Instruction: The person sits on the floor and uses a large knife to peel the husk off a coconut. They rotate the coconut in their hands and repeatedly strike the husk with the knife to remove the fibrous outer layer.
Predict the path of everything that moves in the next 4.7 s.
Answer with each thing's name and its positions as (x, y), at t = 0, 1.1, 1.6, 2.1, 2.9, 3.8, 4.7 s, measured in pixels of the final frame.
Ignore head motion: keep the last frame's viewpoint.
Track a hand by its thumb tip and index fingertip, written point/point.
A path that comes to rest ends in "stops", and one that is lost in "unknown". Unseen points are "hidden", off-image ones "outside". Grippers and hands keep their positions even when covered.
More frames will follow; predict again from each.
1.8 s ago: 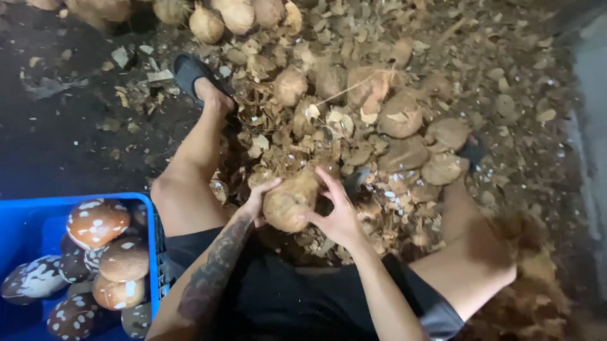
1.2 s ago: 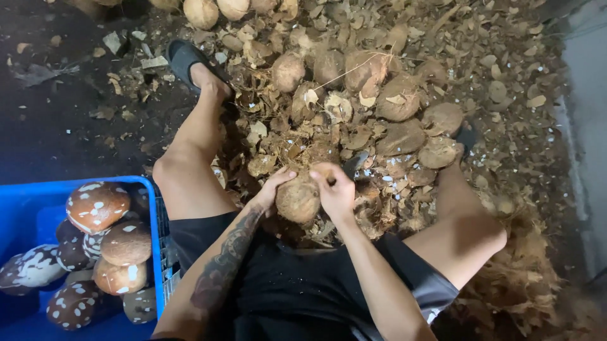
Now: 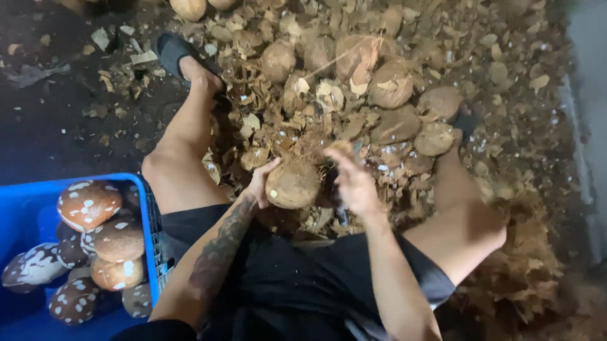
brown fibrous coconut: (293, 184) (300, 199) (307, 200) (299, 198) (303, 197) (307, 202) (302, 188)
tuft of coconut husk fibers: (340, 150) hidden hidden (408, 132) (350, 141) (348, 148) (336, 150)
left hand: (283, 154)/(300, 163) (300, 185)/(304, 170) (305, 210)/(318, 173) (292, 199)/(304, 172) (302, 197)/(309, 172) (302, 181)/(317, 176) (290, 153)/(312, 166)
right hand: (339, 167)/(327, 145) (308, 173)/(310, 178) (339, 159)/(335, 163) (393, 161)/(410, 124) (338, 160)/(338, 164) (335, 162)/(336, 165) (326, 164)/(328, 165)

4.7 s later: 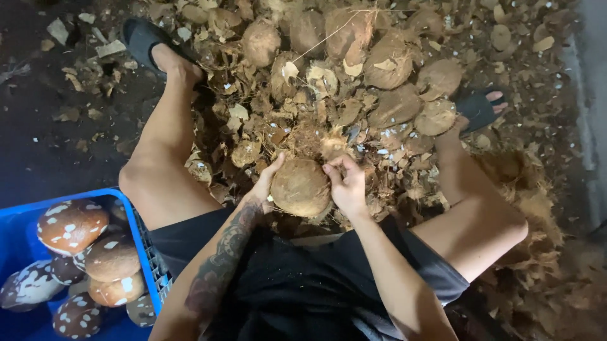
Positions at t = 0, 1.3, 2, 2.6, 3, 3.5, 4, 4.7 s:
brown fibrous coconut: (300, 187) (291, 185) (301, 187) (299, 200) (302, 197) (296, 205) (295, 183) (296, 176)
tuft of coconut husk fibers: (334, 146) (377, 138) (343, 133) (339, 153) (328, 156) (365, 138) (316, 152) (320, 150)
left hand: (283, 151)/(308, 161) (277, 170)/(289, 147) (297, 173)/(301, 151) (301, 194)/(308, 165) (304, 189)/(308, 164) (297, 201)/(309, 172) (295, 164)/(292, 156) (286, 155)/(296, 158)
right hand: (323, 162)/(326, 163) (358, 149)/(356, 151) (328, 155)/(333, 158) (328, 172)/(329, 173) (322, 173)/(321, 173) (352, 161)/(350, 159) (299, 178)/(302, 171) (312, 178)/(308, 171)

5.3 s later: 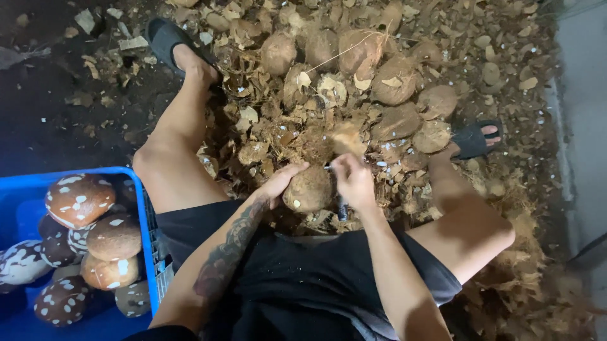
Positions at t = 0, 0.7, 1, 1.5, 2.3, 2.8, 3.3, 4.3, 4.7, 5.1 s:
brown fibrous coconut: (307, 188) (304, 181) (298, 175) (299, 183) (303, 173) (294, 180) (297, 175) (302, 173) (308, 179) (299, 180)
tuft of coconut husk fibers: (347, 140) (362, 151) (339, 149) (383, 135) (359, 133) (413, 129) (320, 150) (358, 130) (359, 136) (351, 136)
left hand: (311, 163)/(308, 165) (288, 155)/(307, 160) (283, 151)/(301, 156) (282, 157)/(303, 161) (289, 150)/(304, 154) (275, 157)/(298, 163) (285, 152)/(300, 157) (285, 150)/(307, 156) (298, 163)/(297, 149) (285, 163)/(298, 154)
right hand: (331, 163)/(332, 163) (337, 181)/(343, 166) (312, 173)/(319, 165) (362, 153)/(361, 154) (346, 152)/(348, 157) (385, 146)/(386, 145) (315, 175)/(312, 173) (331, 153)/(333, 153) (332, 164)/(335, 170) (327, 163)/(325, 163)

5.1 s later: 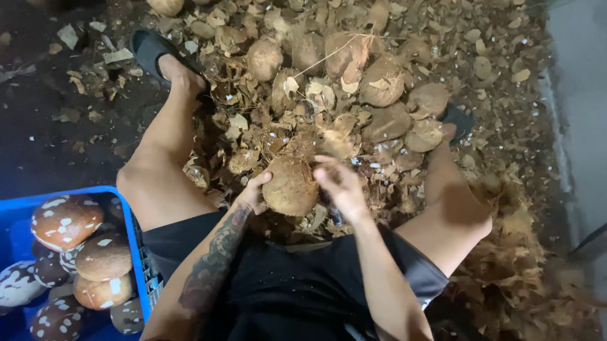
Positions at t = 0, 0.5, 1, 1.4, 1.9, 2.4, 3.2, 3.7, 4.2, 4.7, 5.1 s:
tuft of coconut husk fibers: (337, 142) (336, 138) (364, 138) (346, 143) (350, 140) (336, 138) (330, 134) (291, 161) (343, 139) (341, 150) (324, 142)
left hand: (273, 170)/(288, 160) (285, 190)/(302, 160) (280, 186)/(293, 154) (275, 170)/(280, 152) (281, 169)/(286, 153) (269, 161)/(286, 162) (284, 165)/(280, 159) (276, 159)/(289, 165) (272, 158)/(288, 162) (282, 166)/(276, 154) (282, 164)/(277, 153)
right hand: (314, 171)/(312, 170) (315, 172)/(316, 170) (334, 166)/(334, 165) (311, 165)/(315, 169) (315, 160)/(316, 163) (311, 166)/(312, 169) (313, 172)/(310, 164) (276, 189)/(288, 176) (326, 167)/(322, 167) (315, 163)/(317, 163) (300, 170)/(303, 172)

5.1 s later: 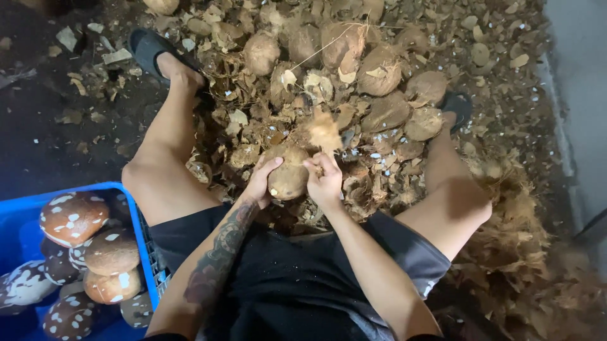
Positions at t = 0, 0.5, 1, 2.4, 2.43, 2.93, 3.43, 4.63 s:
brown fibrous coconut: (286, 172) (286, 176) (283, 174) (281, 176) (282, 173) (283, 157) (266, 161) (263, 149)
tuft of coconut husk fibers: (323, 133) (368, 131) (339, 142) (369, 139) (379, 131) (581, 161) hidden hidden
left hand: (283, 156)/(277, 146) (265, 165)/(282, 161) (263, 166)/(277, 163) (283, 165)/(292, 160) (284, 165)/(293, 160) (285, 177)/(292, 153) (243, 140)/(258, 145) (232, 135)/(257, 132)
right hand: (301, 162)/(304, 163) (346, 149)/(346, 154) (316, 157)/(318, 162) (343, 148)/(349, 145) (351, 144)/(358, 141) (572, 162)/(588, 156) (503, 181)/(525, 195) (325, 191)/(331, 190)

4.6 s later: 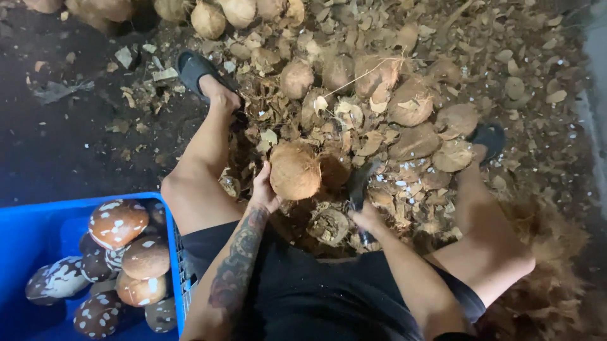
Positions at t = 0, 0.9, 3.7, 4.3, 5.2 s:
large dark knife: (358, 197) (329, 220) (324, 214) (358, 227) (344, 212)
left hand: (267, 157)/(290, 155) (279, 166)/(293, 165) (276, 165)/(293, 165) (275, 160)/(291, 160) (256, 165)/(284, 155)
right hand: (348, 216)/(354, 215) (328, 261)/(334, 268) (333, 255)/(331, 255) (331, 256)/(333, 256) (342, 256)/(343, 257)

